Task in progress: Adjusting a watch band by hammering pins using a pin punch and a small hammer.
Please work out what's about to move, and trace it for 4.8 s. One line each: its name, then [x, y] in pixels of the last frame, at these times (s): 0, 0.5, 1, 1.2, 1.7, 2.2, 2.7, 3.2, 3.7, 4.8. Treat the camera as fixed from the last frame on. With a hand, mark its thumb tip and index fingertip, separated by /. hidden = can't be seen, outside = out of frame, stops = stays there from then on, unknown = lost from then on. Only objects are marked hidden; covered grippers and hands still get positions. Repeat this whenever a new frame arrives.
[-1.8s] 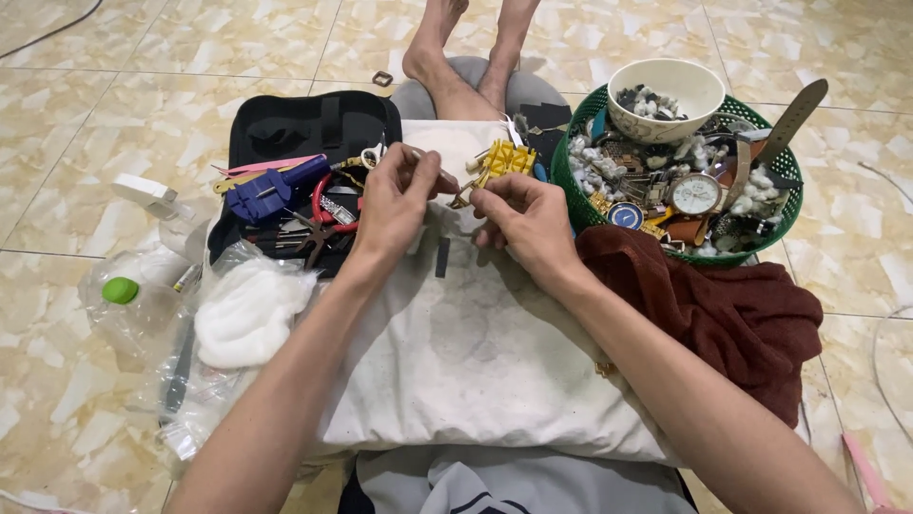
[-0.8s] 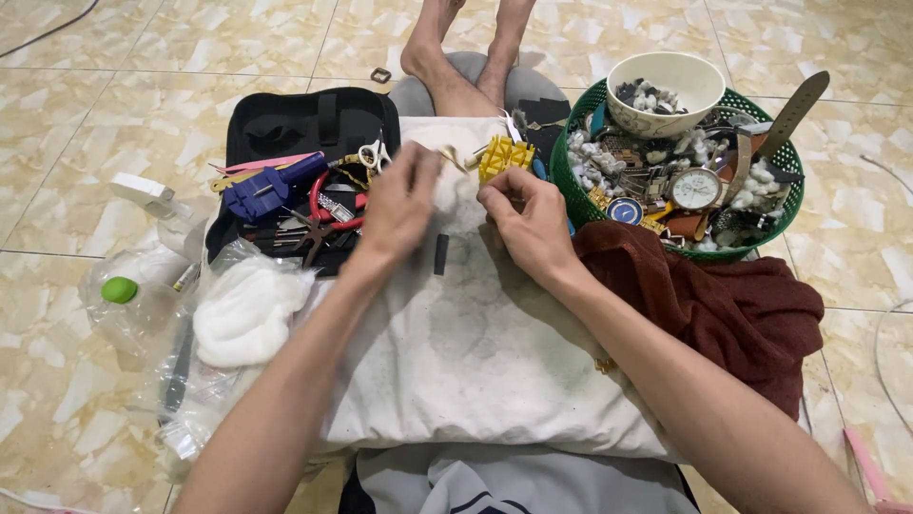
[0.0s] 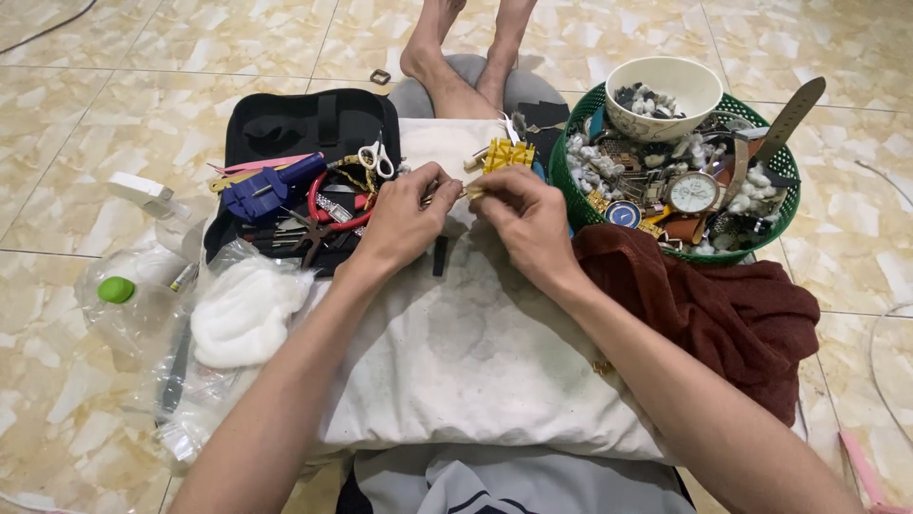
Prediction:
gold metal watch band: [469, 191] [468, 177] [468, 185] [474, 189] [464, 194] [463, 175] [473, 170] [466, 174] [474, 174] [478, 177]
left hand: [451, 186]/[454, 205] [447, 173]/[452, 192] [460, 178]/[461, 198] [467, 182]/[463, 200] [463, 178]/[465, 199] [453, 182]/[462, 172] [463, 193]/[461, 168] [460, 184]/[465, 181] [463, 185]/[466, 171] [462, 186]/[466, 182]
right hand: [482, 200]/[472, 183] [483, 198]/[475, 180] [480, 199]/[469, 194] [482, 197]/[473, 205] [486, 183]/[473, 192] [460, 201]/[475, 172] [487, 182]/[476, 185] [483, 184]/[476, 187] [492, 176]/[478, 187] [487, 185]/[487, 176]

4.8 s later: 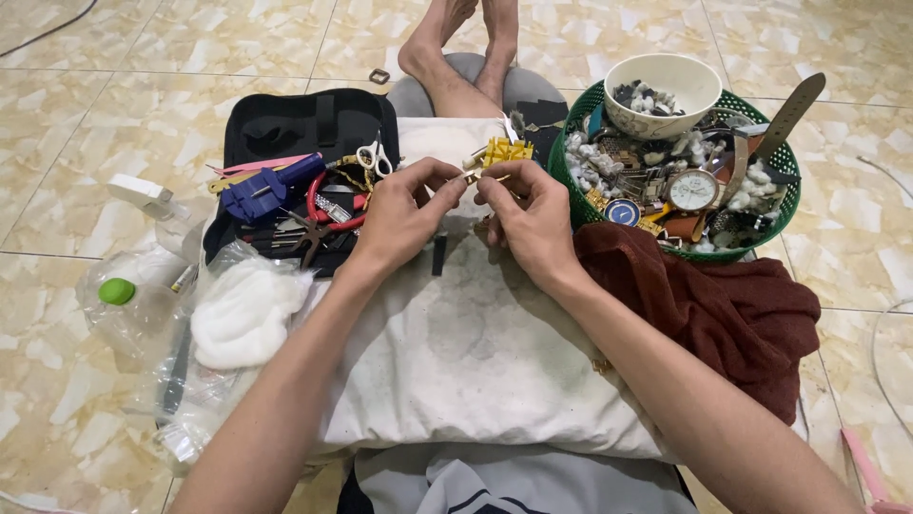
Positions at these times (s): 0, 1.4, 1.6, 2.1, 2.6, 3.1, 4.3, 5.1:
gold metal watch band: [475, 176] [460, 153] [466, 165] [461, 184] [458, 190] [458, 185] [458, 193] [459, 198]
yellow band holder block: [508, 153] [475, 192] [479, 196] [482, 199] [476, 200] [473, 201] [482, 203] [482, 207]
metal pin punch: hidden hidden hidden hidden hidden hidden [438, 197] [461, 175]
left hand: [460, 184]/[463, 180] [434, 165]/[439, 162] [441, 182]/[441, 182] [445, 192]/[448, 184] [439, 195]/[442, 198] [439, 190]/[443, 189] [447, 202]/[449, 193] [451, 212]/[449, 201]
right hand: [484, 183]/[485, 175] [481, 214]/[485, 153] [483, 216]/[491, 160] [488, 201]/[460, 163] [482, 182]/[468, 183] [479, 184]/[471, 185] [463, 193]/[462, 183] [482, 168]/[471, 165]

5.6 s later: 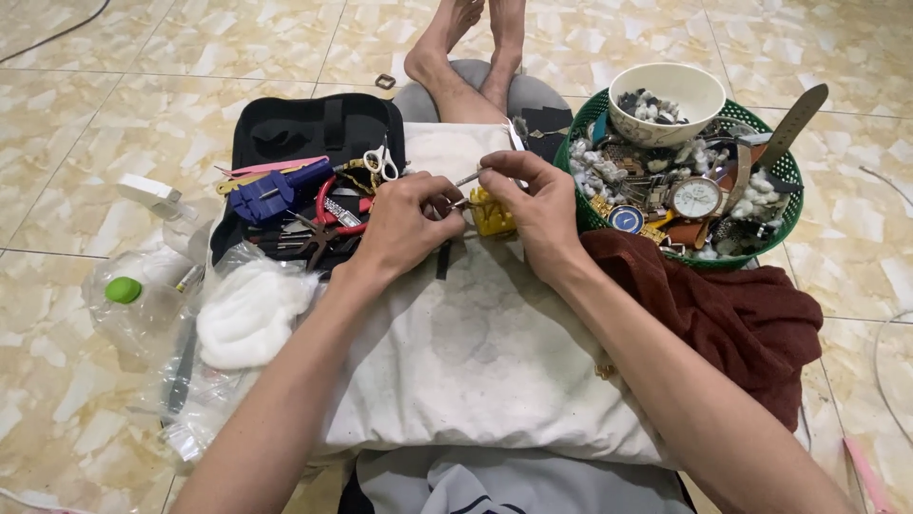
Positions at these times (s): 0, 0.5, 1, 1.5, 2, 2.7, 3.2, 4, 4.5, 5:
metal pin punch: [472, 177] [484, 175] [475, 185] [475, 187] [468, 189] [456, 179] [450, 171] [451, 176] stops
small hammer: [500, 163] [500, 163] [500, 163] [500, 163] [500, 163] [500, 163] [508, 177] [505, 177] [496, 156] [481, 151]
left hand: [457, 215]/[460, 207] [454, 209]/[459, 195] [455, 210]/[461, 199] [457, 211]/[462, 198] [461, 211]/[467, 194] [455, 201]/[457, 194] stops
right hand: [482, 180]/[484, 163] [494, 168]/[485, 147] [486, 170]/[478, 153] [488, 170]/[473, 154] [479, 173]/[463, 158] [501, 187]/[486, 145] [512, 189]/[503, 156] [524, 198]/[528, 196] [521, 180]/[519, 183] [512, 178]/[495, 165]

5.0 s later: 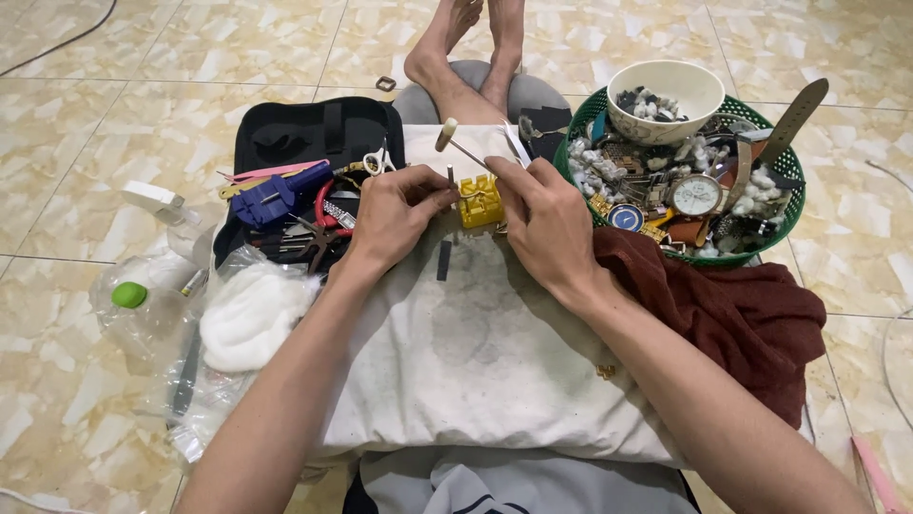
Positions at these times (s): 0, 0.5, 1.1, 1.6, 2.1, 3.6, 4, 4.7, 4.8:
right hand: [509, 179]/[491, 166] [512, 175]/[496, 169] [531, 168]/[517, 166] [538, 165]/[519, 164] [535, 167]/[518, 168] [543, 161]/[523, 161] [531, 168]/[519, 170] [532, 165]/[519, 167] [540, 162]/[523, 163]

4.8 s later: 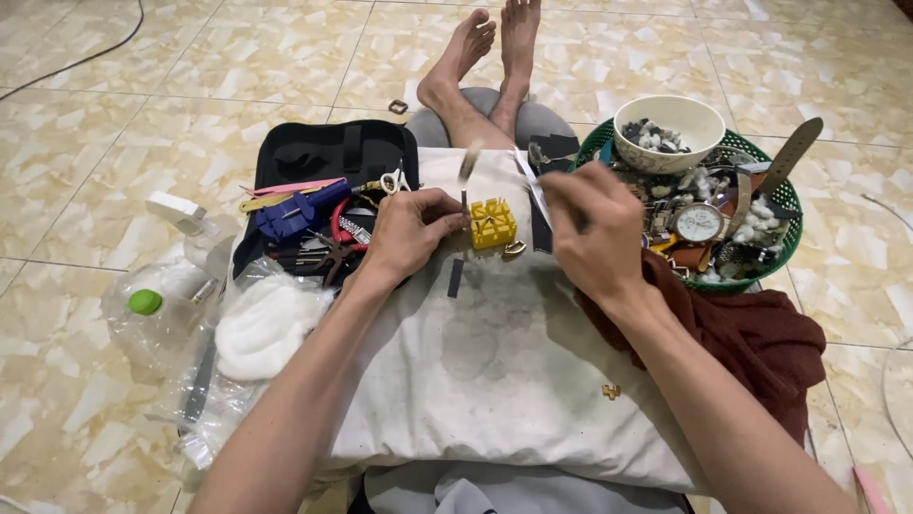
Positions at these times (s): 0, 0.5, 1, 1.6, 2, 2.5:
small hammer: [502, 171] [500, 173] [500, 173] [503, 172] [493, 189] [511, 167]

